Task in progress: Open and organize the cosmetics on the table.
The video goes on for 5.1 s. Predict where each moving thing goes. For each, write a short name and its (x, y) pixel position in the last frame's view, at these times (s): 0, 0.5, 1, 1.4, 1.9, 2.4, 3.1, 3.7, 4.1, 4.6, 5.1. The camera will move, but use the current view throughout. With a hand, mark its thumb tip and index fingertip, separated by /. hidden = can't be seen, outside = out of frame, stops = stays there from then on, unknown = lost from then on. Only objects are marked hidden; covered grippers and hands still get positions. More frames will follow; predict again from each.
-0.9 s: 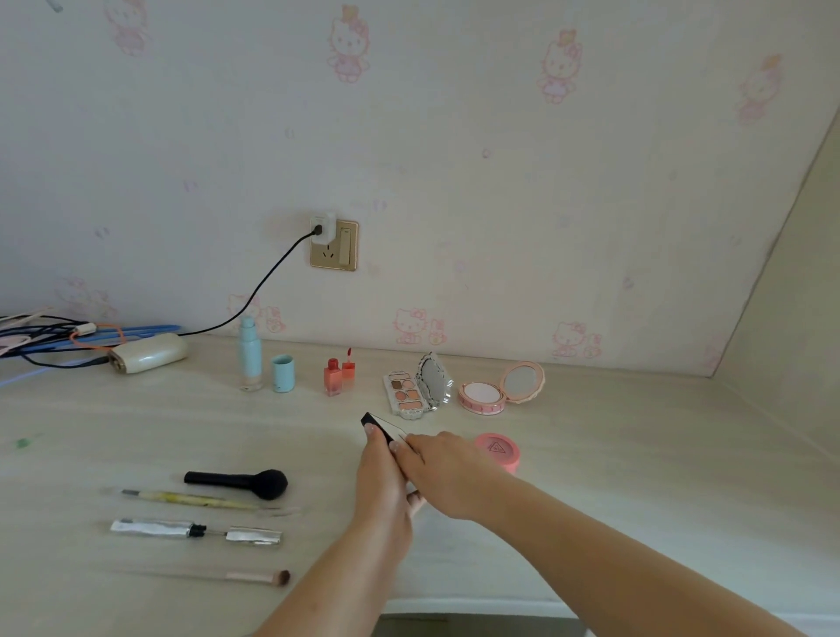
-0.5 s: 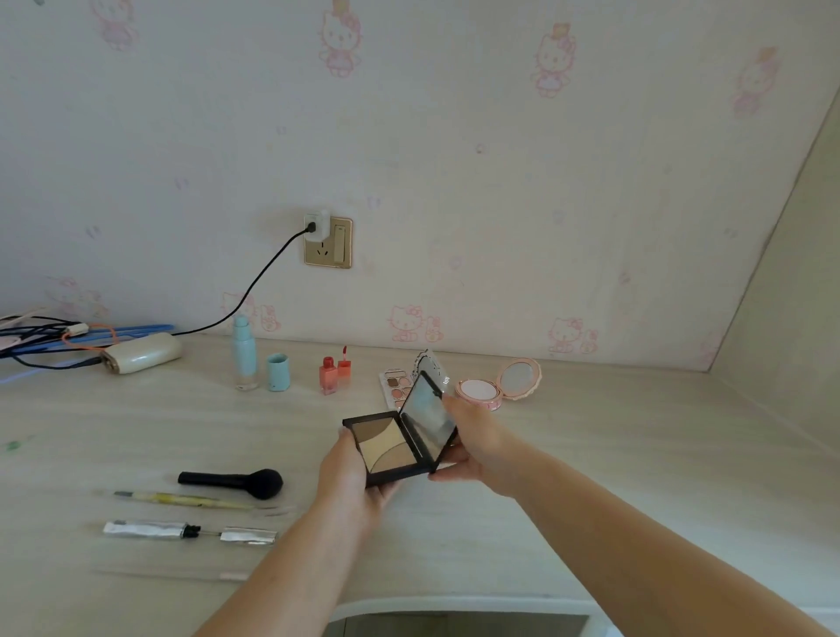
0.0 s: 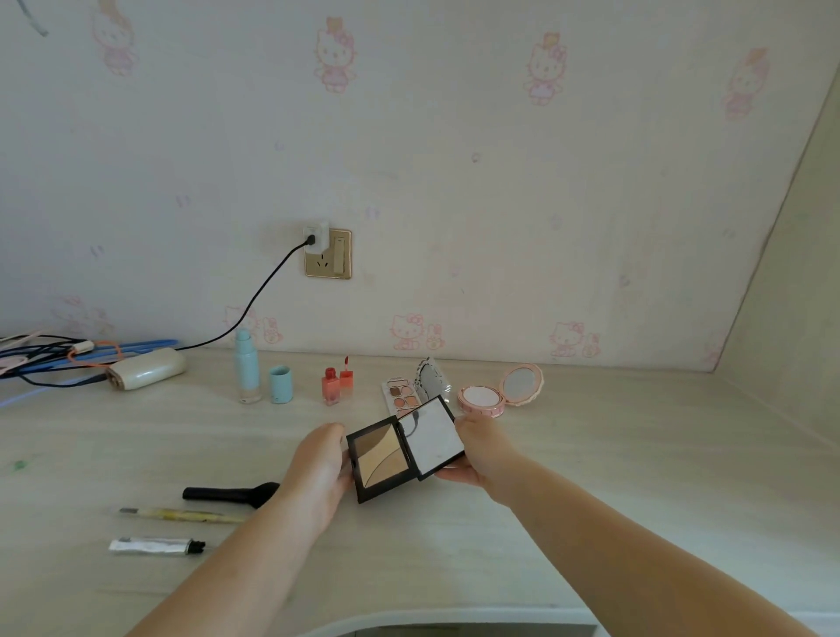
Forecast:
black contour palette with mirror: (406, 449) (394, 463) (395, 465) (397, 468) stops
round pink blush compact: (501, 455) (501, 455) (501, 455) (501, 455) (501, 455) (499, 455) (555, 439) (547, 445) (539, 448) (542, 456) (527, 454)
left hand: (344, 430)/(350, 426) (335, 447)/(337, 438) (336, 447)/(342, 439) (339, 449)/(340, 441) (432, 433)/(429, 406) (503, 470)/(482, 416) (558, 471)/(539, 408) (548, 438)/(562, 436) (546, 441)/(559, 444) (502, 447)/(528, 452) (498, 454)/(466, 422)
right hand: (455, 440)/(434, 438) (441, 447)/(420, 449) (436, 448)/(442, 468) (444, 458)/(453, 474) (540, 434)/(518, 419) (508, 465)/(511, 435) (545, 457)/(548, 422) (549, 440)/(539, 445) (541, 446)/(535, 427) (592, 440)/(564, 426) (572, 434)/(549, 421)

